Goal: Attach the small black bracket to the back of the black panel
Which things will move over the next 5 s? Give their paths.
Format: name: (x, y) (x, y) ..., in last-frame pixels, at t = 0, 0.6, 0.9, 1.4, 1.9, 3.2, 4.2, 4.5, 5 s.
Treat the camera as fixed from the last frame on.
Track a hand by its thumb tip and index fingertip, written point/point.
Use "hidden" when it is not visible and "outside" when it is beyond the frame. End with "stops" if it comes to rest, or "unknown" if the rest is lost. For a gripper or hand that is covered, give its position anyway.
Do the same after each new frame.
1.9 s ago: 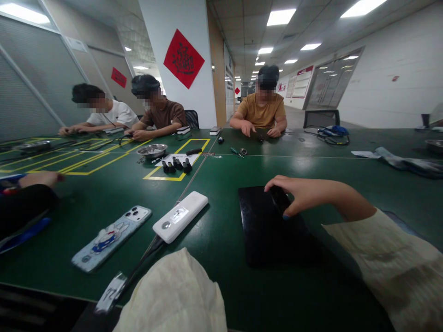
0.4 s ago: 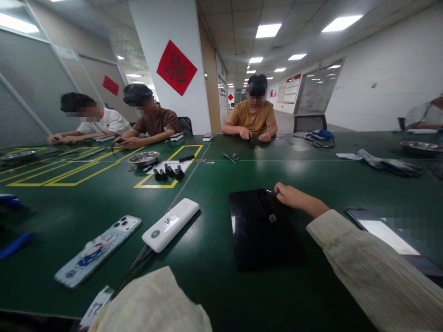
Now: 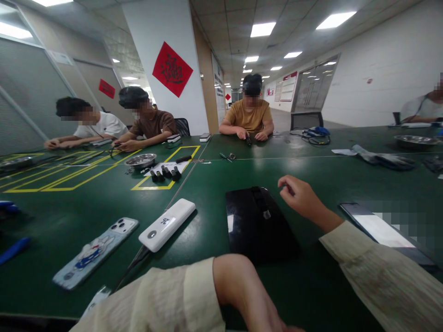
black panel: (260, 225) (260, 225) (260, 225) (260, 225) (254, 225) (261, 210) (270, 207) stops
small silver screw: (282, 188) hidden hidden hidden (234, 201) hidden hidden hidden hidden
right hand: (285, 191)/(281, 190) (266, 244)/(257, 244) (263, 232)/(255, 232) (267, 229)/(256, 220) (257, 207)/(252, 185) (276, 202)/(272, 188) (278, 202)/(275, 196) stops

